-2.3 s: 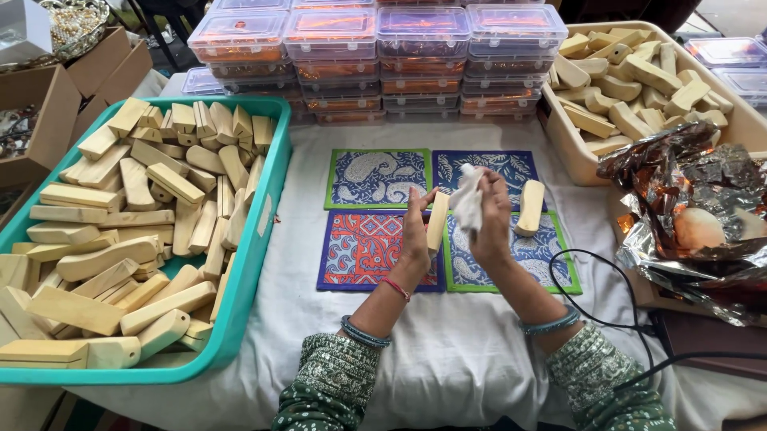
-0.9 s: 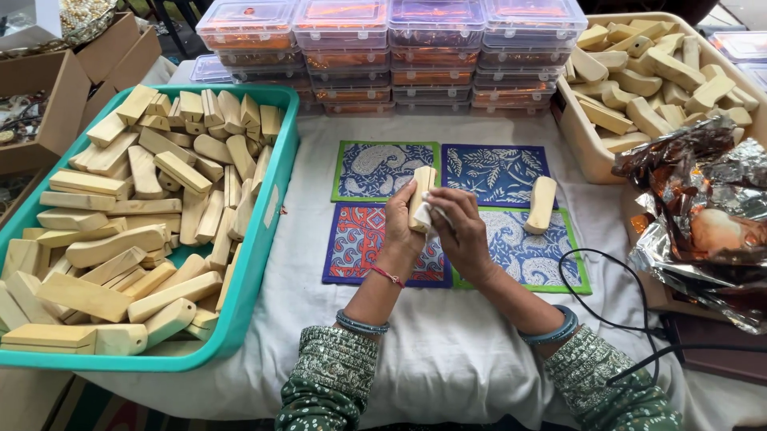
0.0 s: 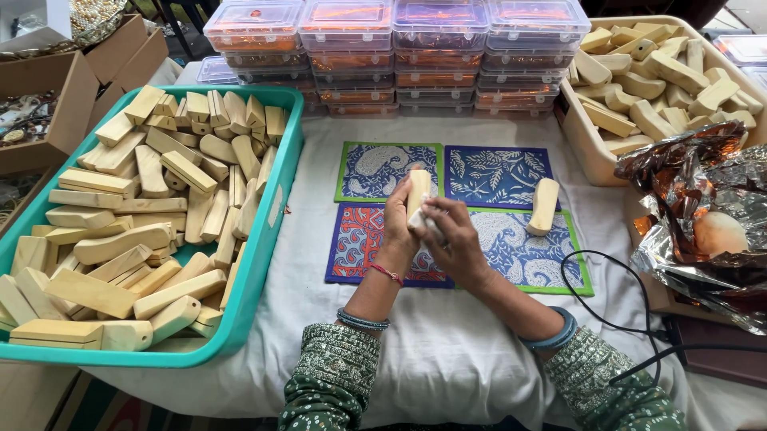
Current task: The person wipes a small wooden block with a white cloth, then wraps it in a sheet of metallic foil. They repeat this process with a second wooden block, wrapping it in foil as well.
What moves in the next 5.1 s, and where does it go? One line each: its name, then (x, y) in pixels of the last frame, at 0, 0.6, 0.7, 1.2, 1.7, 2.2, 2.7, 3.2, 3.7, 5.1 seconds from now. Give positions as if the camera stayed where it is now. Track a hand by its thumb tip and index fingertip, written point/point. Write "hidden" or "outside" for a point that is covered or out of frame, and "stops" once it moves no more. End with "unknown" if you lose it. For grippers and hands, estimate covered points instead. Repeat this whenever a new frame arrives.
grooved wooden block: (418, 196) (426, 196) (431, 188) (432, 186) (438, 225) (444, 204) (440, 205) (441, 199) (459, 207) (451, 202)
white cloth: (422, 220) (456, 217) (466, 212) (425, 206) (443, 197) (485, 186) (451, 198) (455, 196) (484, 185) (472, 178)
left hand: (410, 181)/(421, 168) (402, 177)/(404, 173) (413, 177)/(412, 169) (404, 177)/(441, 179) (419, 185)/(450, 186) (440, 199)/(444, 188) (418, 185)/(438, 172) (432, 188)/(448, 182) (442, 192)/(472, 201) (426, 181)/(460, 201)
right hand: (424, 224)/(425, 208) (447, 209)/(446, 201) (465, 196)/(460, 194) (433, 216)/(434, 190) (434, 209)/(442, 177) (482, 179)/(483, 180) (448, 199)/(451, 187) (441, 198)/(446, 172) (481, 177)/(479, 177) (478, 181)/(480, 170)

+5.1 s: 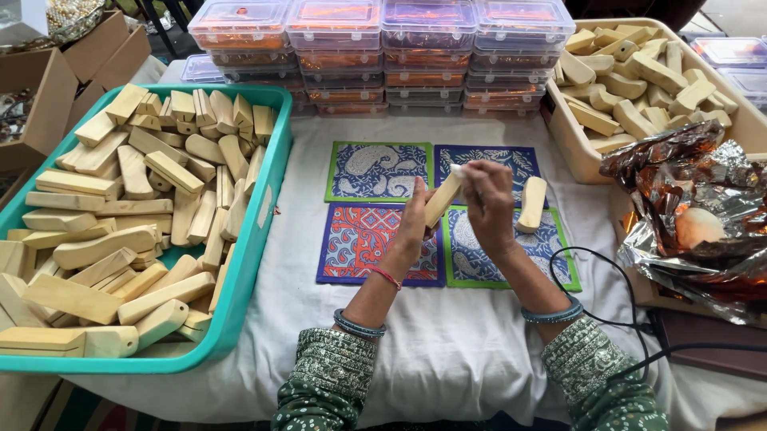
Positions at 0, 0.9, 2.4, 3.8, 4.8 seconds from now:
grooved wooden block: (441, 199) (429, 194) (406, 185) (457, 199) (460, 219)
white cloth: (461, 175) (454, 189) (419, 222) (487, 210) (484, 191)
left hand: (416, 178)/(450, 198) (410, 181)/(436, 195) (396, 177)/(408, 177) (454, 201)/(448, 185) (473, 231)/(477, 200)
right hand: (468, 177)/(468, 167) (459, 192)/(456, 186) (420, 241)/(417, 238) (502, 169)/(488, 186) (492, 173)/(491, 177)

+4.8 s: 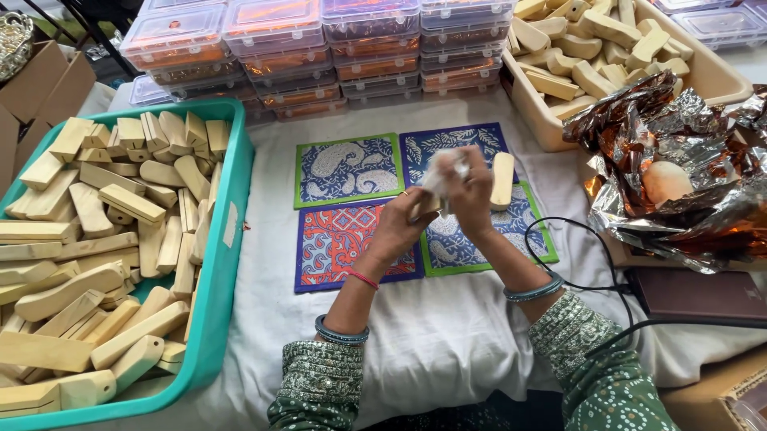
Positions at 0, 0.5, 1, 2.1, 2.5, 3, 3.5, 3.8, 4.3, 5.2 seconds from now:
grooved wooden block: (425, 205) (434, 203) (409, 183) (414, 188) (383, 183) (379, 185) (419, 200) (393, 190) (311, 219) (308, 238)
curved wooden block: (502, 181) (502, 181) (502, 181) (502, 181) (502, 181) (502, 181) (502, 181) (495, 179) (363, 231) (332, 234)
white cloth: (445, 174) (446, 168) (424, 183) (461, 172) (397, 185) (400, 215) (515, 144) (501, 172) (379, 228) (524, 188)
left hand: (440, 216)/(439, 184) (441, 218)/(441, 186) (420, 193)/(409, 160) (424, 197)/(419, 164) (385, 180)/(376, 158) (390, 179)/(363, 157) (427, 205)/(407, 174) (400, 193)/(384, 170) (319, 207)/(304, 201) (444, 213)/(436, 191)
right hand: (449, 155)/(450, 159) (448, 151)/(446, 160) (416, 181)/(425, 180) (458, 147)/(472, 172) (399, 199)/(398, 177) (381, 227)/(404, 211) (494, 144)/(518, 148) (484, 183)/(507, 162) (357, 232)/(364, 200) (513, 200)/(537, 167)

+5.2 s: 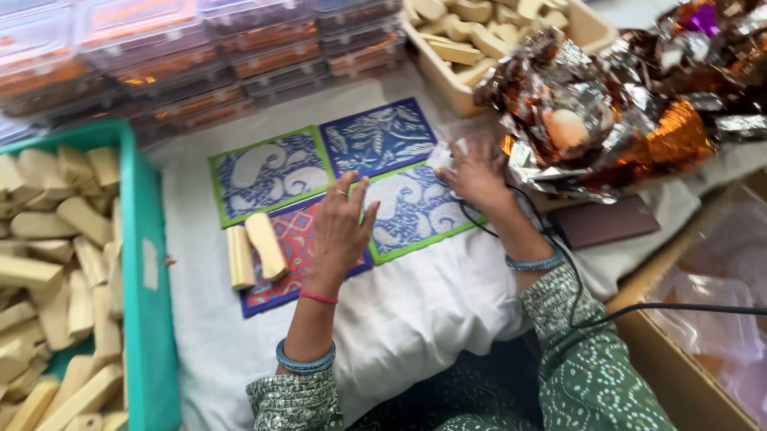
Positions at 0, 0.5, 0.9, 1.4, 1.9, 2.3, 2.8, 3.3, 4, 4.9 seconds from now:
silver and orange foil sheet: hidden hidden hidden (582, 116) (574, 118) (568, 119) (460, 102) (354, 172) (368, 176) (362, 196)
left hand: (372, 199)/(360, 179) (384, 223)/(377, 196) (382, 223)/(375, 195) (382, 223)/(377, 198) (382, 224)/(376, 198) (382, 224)/(377, 198) (379, 219)/(372, 195) (249, 176)/(242, 162) (344, 194)/(325, 220) (325, 214)/(315, 179)
right hand: (437, 170)/(452, 134) (525, 137)/(524, 124) (584, 139)/(596, 140) (545, 130)/(554, 125) (539, 144)/(550, 138) (579, 112)/(580, 114) (514, 77)/(521, 88) (372, 149)/(376, 152) (395, 131)/(396, 132) (377, 125)/(385, 107)

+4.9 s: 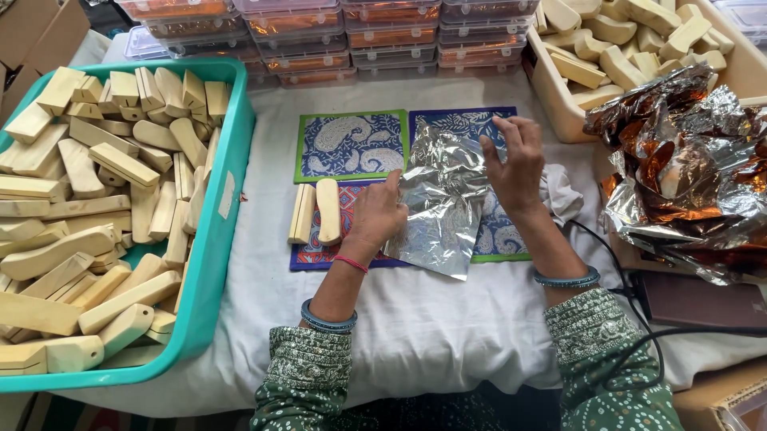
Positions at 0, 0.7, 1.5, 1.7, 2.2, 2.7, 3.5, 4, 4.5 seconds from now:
curved wooden block: (328, 211) (328, 211) (328, 211) (328, 211) (328, 211) (338, 201) (433, 174) (439, 182) (439, 182)
silver and orange foil sheet: (440, 200) (415, 177) (422, 189) (421, 192) (404, 199) (434, 183) (441, 214) stops
left hand: (398, 205)/(399, 170) (396, 200)/(390, 187) (438, 224)/(431, 179) (461, 222)/(441, 179) (472, 237)/(444, 189) (469, 232)/(454, 186) (449, 202)/(436, 204) (421, 187)/(409, 155) (423, 194)/(413, 155)
right hand: (480, 135)/(494, 120) (436, 197)/(440, 184) (444, 194)/(443, 171) (452, 194)/(449, 165) (421, 183)/(413, 165) (358, 207)/(343, 195) (438, 189)/(433, 164) (465, 163)/(471, 146) (456, 165)/(465, 143)

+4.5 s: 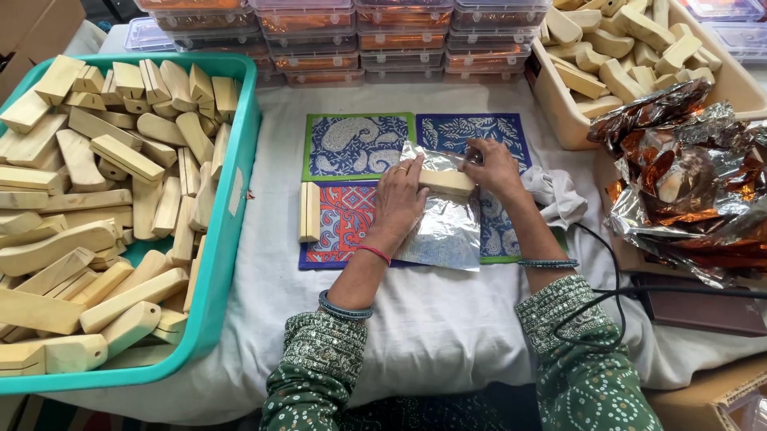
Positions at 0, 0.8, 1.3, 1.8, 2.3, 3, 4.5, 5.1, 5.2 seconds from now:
silver and orange foil sheet: (441, 212) (446, 214) (443, 208) (441, 206) (438, 200) (446, 194) (437, 186) (432, 200) (433, 198)
left hand: (428, 192)/(419, 154) (429, 193)/(419, 150) (417, 187)/(419, 162) (412, 188)/(416, 182) (407, 193)/(411, 189) (425, 192)/(424, 173) (417, 199)/(402, 154) (468, 262)/(465, 225) (467, 262)/(460, 240)
right hand: (460, 165)/(468, 143) (462, 170)/(462, 165) (462, 187)/(453, 175) (460, 188)/(460, 183) (459, 194)/(461, 170) (470, 195)/(467, 167) (455, 189)/(453, 166) stops

